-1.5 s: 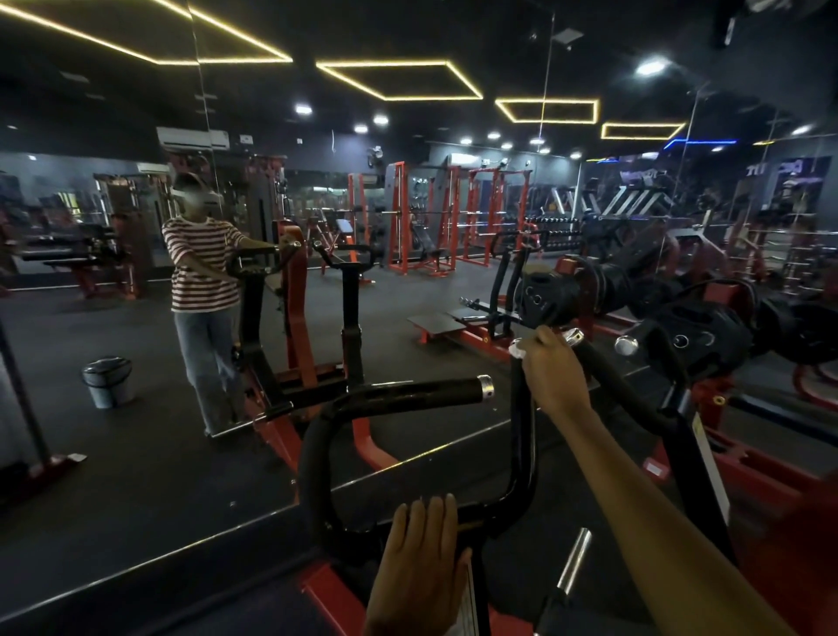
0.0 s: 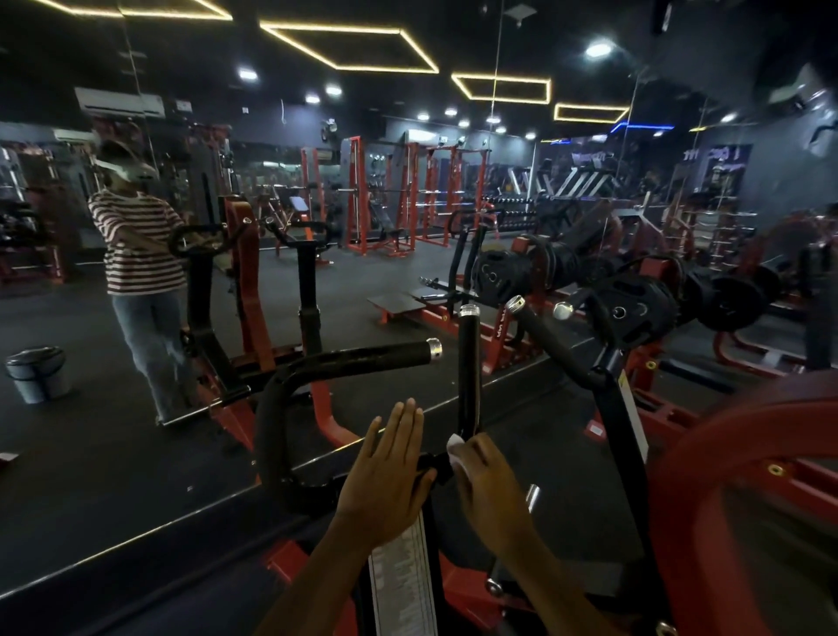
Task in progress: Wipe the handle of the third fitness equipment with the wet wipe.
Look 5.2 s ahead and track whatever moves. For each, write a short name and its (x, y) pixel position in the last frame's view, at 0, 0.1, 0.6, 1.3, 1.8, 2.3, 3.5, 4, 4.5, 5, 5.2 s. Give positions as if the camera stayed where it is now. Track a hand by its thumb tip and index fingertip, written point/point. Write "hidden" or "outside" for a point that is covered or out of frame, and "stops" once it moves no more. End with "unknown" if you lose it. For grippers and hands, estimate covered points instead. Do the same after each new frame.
white wet wipe: (454, 443) (456, 437) (463, 366) (481, 312) (486, 375) (505, 353) (484, 332) hidden hidden hidden hidden
left hand: (430, 467)/(412, 415) (430, 469)/(412, 416) (430, 467)/(408, 417) (430, 468)/(408, 418) (428, 468)/(409, 418) (431, 467)/(410, 421) (433, 468)/(411, 430) (429, 463)/(406, 434) (425, 470)/(405, 457) stops
right hand: (453, 461)/(448, 451) (453, 447)/(447, 448) (460, 364)/(461, 364) (486, 316)/(481, 307) (486, 384)/(486, 383) (506, 350)/(502, 343) (484, 338)/(479, 321) (459, 355)/(448, 336) (455, 434)/(450, 426) (474, 344)/(452, 313) (469, 343)/(454, 329)

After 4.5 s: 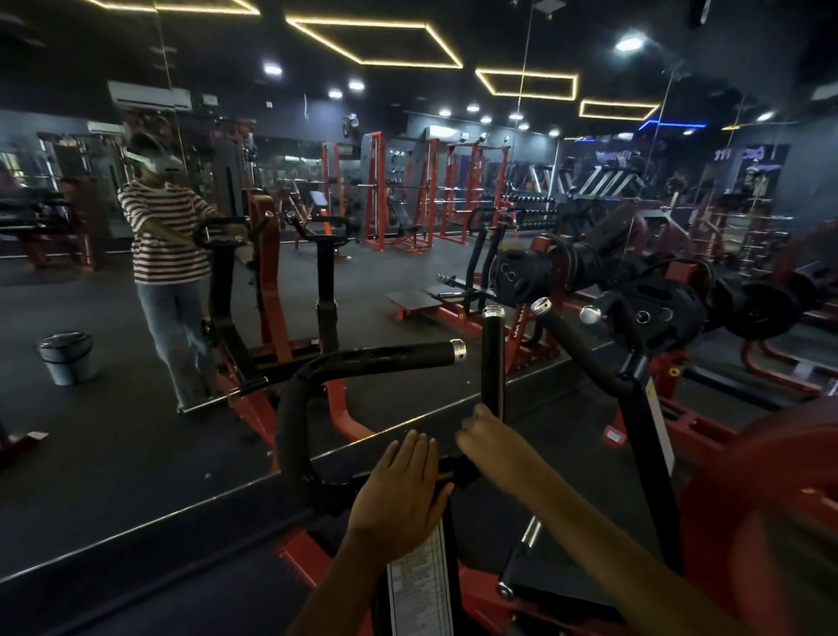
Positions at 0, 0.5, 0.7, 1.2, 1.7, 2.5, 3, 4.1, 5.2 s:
white wet wipe: hidden hidden hidden hidden (465, 369) (426, 338) (425, 338) hidden (457, 378)
left hand: (446, 474)/(425, 460) (447, 475)/(426, 464) (446, 475)/(425, 461) (445, 483)/(426, 461) (377, 435)/(361, 379) (310, 427)/(301, 367) stops
right hand: (476, 439)/(472, 430) (498, 346)/(476, 315) (493, 346)/(477, 330) (495, 437)/(477, 421) (479, 390)/(467, 366) (440, 383)/(428, 343) (411, 360)/(416, 340) (452, 344)/(447, 340) (463, 369)/(479, 360)

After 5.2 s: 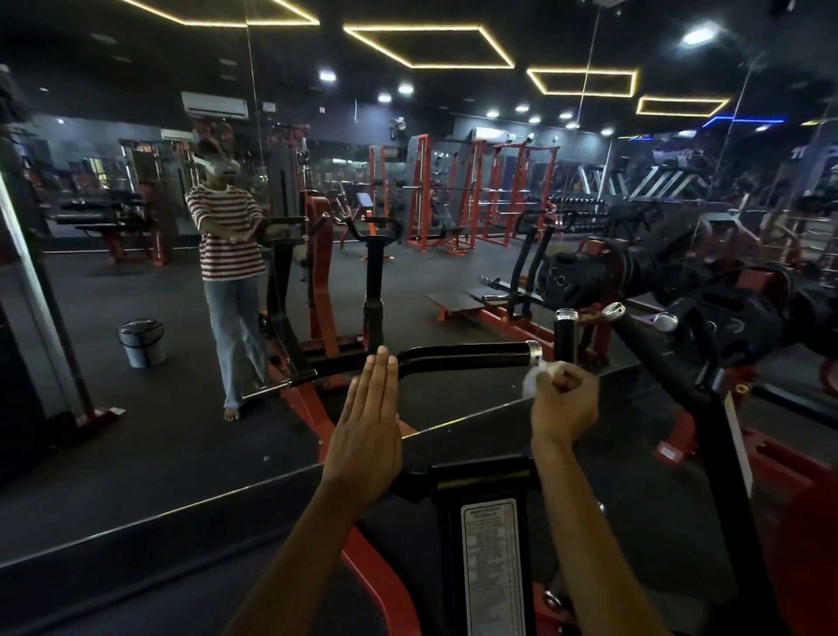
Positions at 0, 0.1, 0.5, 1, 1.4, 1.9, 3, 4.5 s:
white wet wipe: (534, 379) (525, 374) (486, 372) (442, 379) (532, 373) (500, 378) (361, 412) (400, 467)
left hand: (390, 416)/(385, 360) (391, 417)/(387, 360) (390, 418)/(386, 359) (391, 419)/(388, 362) (391, 413)/(388, 360) (404, 359)/(434, 334) (416, 349)/(447, 336) (412, 346)/(445, 331)
right hand: (541, 370)/(557, 362) (529, 368)/(539, 365) (486, 368)/(490, 363) (450, 380)/(460, 379) (527, 368)/(536, 372) (496, 371)/(507, 368) (360, 430)/(368, 411) (411, 464)/(394, 459)

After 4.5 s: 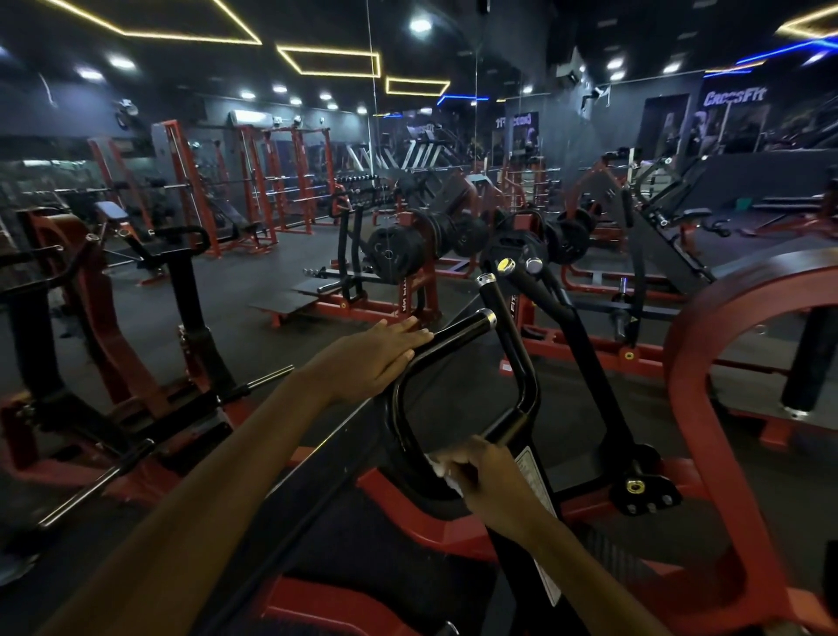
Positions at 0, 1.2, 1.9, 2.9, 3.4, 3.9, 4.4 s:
white wet wipe: (444, 472) (373, 404) hidden (446, 495) (416, 396) (246, 423) (286, 367)
left hand: (412, 350)/(433, 324) (411, 352)/(431, 328) (411, 353)/(431, 328) (411, 353)/(432, 329) (341, 379)/(353, 348) (163, 434)/(186, 391) (217, 368)/(233, 341)
right hand: (452, 464)/(435, 469) (378, 428)/(368, 422) (441, 517)/(441, 530) (452, 495)/(438, 493) (419, 388)/(417, 383) (248, 419)/(240, 422) (288, 360)/(283, 361)

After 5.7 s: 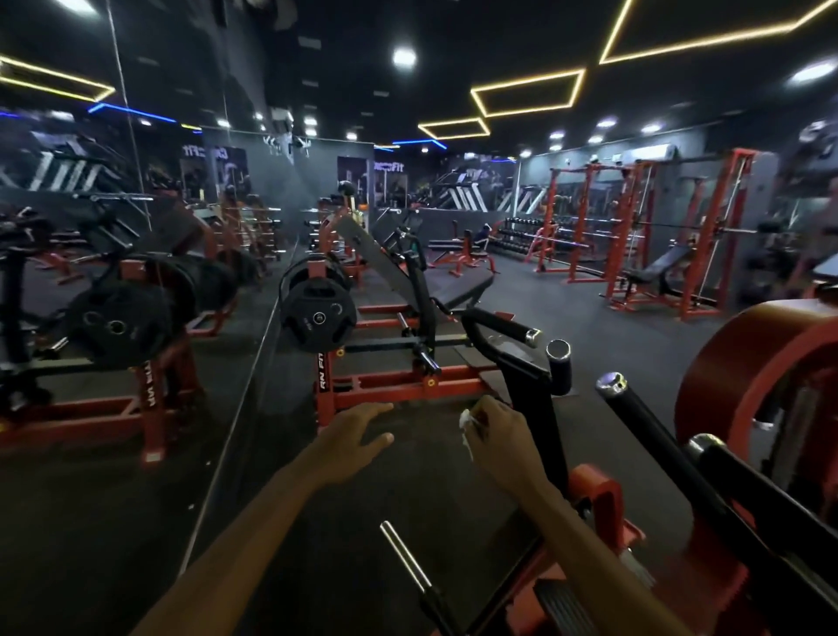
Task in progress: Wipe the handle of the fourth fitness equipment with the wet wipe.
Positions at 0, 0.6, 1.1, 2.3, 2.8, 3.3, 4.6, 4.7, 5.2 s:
white wet wipe: (466, 425) (461, 383) (479, 335) (467, 306) (469, 303) hidden hidden hidden hidden
left hand: (392, 435)/(393, 401) (404, 382)/(408, 357) (436, 332)/(442, 308) (459, 321)/(471, 301) (462, 322)/(474, 300) (464, 318)/(477, 304) (457, 312)/(473, 301) stops
right hand: (466, 417)/(472, 426) (460, 376)/(463, 376) (479, 336)/(479, 334) (461, 313)/(471, 306) (460, 315)/(472, 305) (506, 344)/(512, 319) (523, 319)/(523, 320) (534, 325)/(534, 325) (484, 305)/(488, 307)

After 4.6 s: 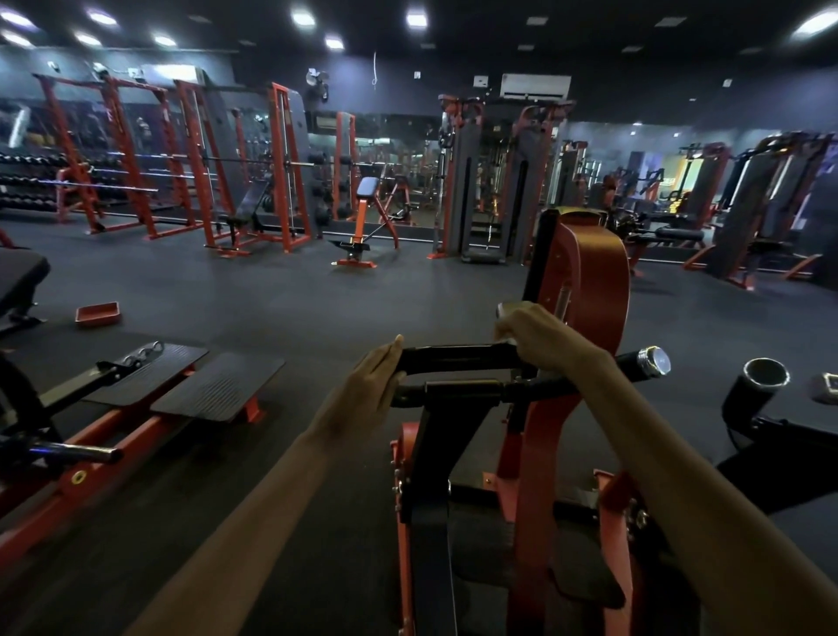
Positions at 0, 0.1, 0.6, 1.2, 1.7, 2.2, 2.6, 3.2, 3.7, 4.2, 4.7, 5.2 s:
white wet wipe: hidden hidden hidden hidden (511, 384) (422, 391) (405, 394) (409, 405) (440, 320) (398, 308) (329, 321) (421, 313)
left hand: (401, 371)/(397, 335) (401, 372)/(398, 335) (401, 372)/(401, 337) (399, 375)/(400, 337) (401, 370)/(399, 337) (393, 367)/(403, 336) (391, 367)/(405, 337) (391, 365)/(406, 335) (388, 348)/(403, 338) (350, 318)/(363, 301) (284, 309)/(296, 298) (380, 302)/(393, 293)
right hand: (522, 334)/(502, 333) (547, 336)/(527, 335) (434, 337)/(432, 336) (449, 388)/(452, 383) (515, 379)/(521, 383) (425, 383)/(426, 389) (411, 385)/(411, 390) (412, 401)/(417, 398) (440, 319)/(445, 323) (397, 295)/(400, 298) (332, 312)/(337, 316) (424, 304)/(433, 306)

